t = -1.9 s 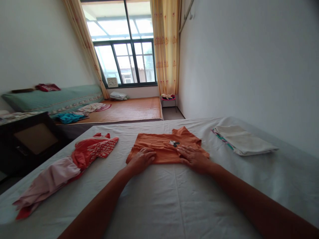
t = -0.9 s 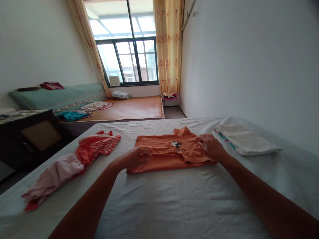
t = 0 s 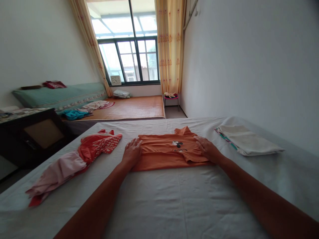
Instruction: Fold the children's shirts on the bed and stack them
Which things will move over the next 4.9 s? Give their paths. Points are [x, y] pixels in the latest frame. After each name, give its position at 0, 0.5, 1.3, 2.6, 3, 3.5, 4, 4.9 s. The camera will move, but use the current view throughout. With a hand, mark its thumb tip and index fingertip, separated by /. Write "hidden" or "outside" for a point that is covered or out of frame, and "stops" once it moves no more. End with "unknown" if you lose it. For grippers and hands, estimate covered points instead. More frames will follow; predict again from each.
left hand: [143, 148]/[143, 143] [166, 148]/[167, 142] [154, 142]/[157, 140] [182, 144]/[181, 135] [179, 148]/[187, 149] [183, 150]/[188, 154] [182, 147]/[184, 143] [161, 140]/[159, 136]
right hand: [196, 144]/[192, 139] [178, 146]/[174, 141] [207, 153]/[202, 155] [197, 142]/[193, 134] [201, 143]/[196, 139] [193, 143]/[191, 142] [197, 141]/[196, 142] [186, 151]/[183, 143]

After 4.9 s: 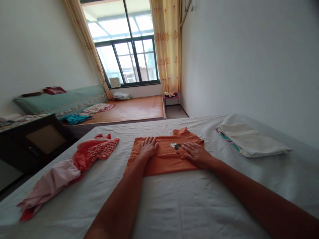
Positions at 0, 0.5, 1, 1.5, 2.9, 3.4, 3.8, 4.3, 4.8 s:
left hand: [158, 144]/[157, 139] [137, 143]/[137, 138] [138, 142]/[140, 139] [131, 159]/[138, 157] [184, 158]/[185, 155] [181, 161]/[182, 160] [180, 153]/[179, 146] [186, 165]/[188, 154] [166, 152]/[165, 147]
right hand: [185, 155]/[181, 147] [191, 142]/[191, 142] [180, 134]/[181, 129] [198, 156]/[192, 151] [197, 150]/[193, 148] [200, 155]/[202, 160] [200, 154]/[199, 150] [187, 156]/[185, 147] [191, 152]/[189, 144]

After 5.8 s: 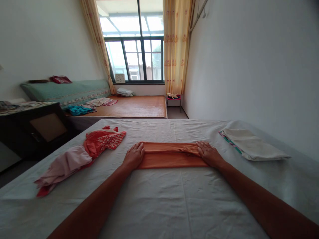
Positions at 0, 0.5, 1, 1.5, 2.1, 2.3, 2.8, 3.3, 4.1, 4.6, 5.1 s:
orange child's T-shirt with cartoon print: [170, 155] [172, 155] [190, 154] [192, 153] [195, 152] [196, 152] [197, 153] [202, 148] [256, 143] stops
left hand: [143, 149]/[143, 144] [144, 152]/[138, 153] [171, 139]/[169, 138] unknown
right hand: [199, 150]/[196, 144] [200, 148]/[197, 144] [220, 140]/[215, 134] [220, 140]/[215, 137] [198, 151]/[195, 143] [203, 146]/[203, 139] [203, 145]/[203, 146] [208, 141]/[205, 137] [271, 140]/[289, 134] [182, 158]/[178, 151] [181, 157]/[176, 151]

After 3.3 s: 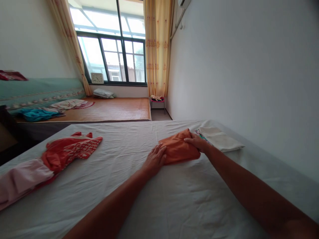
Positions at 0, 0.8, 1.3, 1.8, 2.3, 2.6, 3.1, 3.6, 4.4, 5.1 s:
orange child's T-shirt with cartoon print: [179, 147] [220, 138] stops
coral-red T-shirt with BISON lettering: [71, 149] [71, 149] [71, 149] [71, 152] [150, 150] [152, 152] [152, 144] [151, 153] [154, 152] [156, 170]
left hand: [165, 156]/[167, 148] [164, 160]/[166, 153] [135, 151]/[138, 150] [91, 147]/[91, 148] [154, 154]/[156, 154] [128, 149]/[128, 142] [113, 137]/[116, 136] [131, 150]/[130, 150] [130, 156]/[132, 152] [147, 162]/[149, 161]
right hand: [184, 140]/[182, 137] [231, 135]/[242, 129] [162, 159]/[159, 152] [161, 158]/[156, 153] [169, 144]/[169, 143] [177, 141]/[178, 140] [183, 138]/[182, 134] [173, 147]/[171, 139] [173, 154]/[168, 147] [180, 137]/[180, 137]

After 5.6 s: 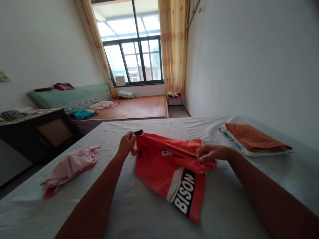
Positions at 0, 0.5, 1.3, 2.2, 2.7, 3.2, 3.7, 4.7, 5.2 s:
coral-red T-shirt with BISON lettering: [172, 169] [170, 168] [174, 153] [173, 151] [175, 158] [177, 155] [172, 154] [172, 143] [172, 143]
left hand: [137, 136]/[138, 137] [131, 137]/[131, 138] [142, 128]/[143, 127] [160, 182]/[169, 181] [133, 180]/[140, 178] unknown
right hand: [199, 158]/[200, 160] [191, 156]/[189, 155] [201, 112]/[204, 117] [204, 151]/[200, 148] [227, 165]/[214, 162] [222, 160]/[218, 161] [220, 162]/[215, 156] [213, 134]/[213, 132] [212, 141]/[210, 138]

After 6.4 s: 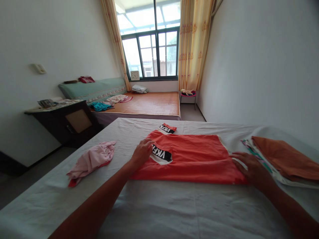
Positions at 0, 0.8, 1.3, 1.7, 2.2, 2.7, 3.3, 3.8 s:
left hand: [152, 148]/[155, 142] [153, 149]/[155, 145] [148, 150]/[151, 150] [149, 154]/[156, 155] [154, 152]/[157, 148] [152, 138]/[152, 139] [162, 129]/[160, 132] unknown
right hand: [231, 164]/[228, 159] [165, 156]/[166, 142] [170, 154]/[167, 154] [165, 164]/[159, 158] [174, 156]/[171, 148] [211, 138]/[208, 134] [212, 137]/[210, 136] [226, 155]/[224, 157]

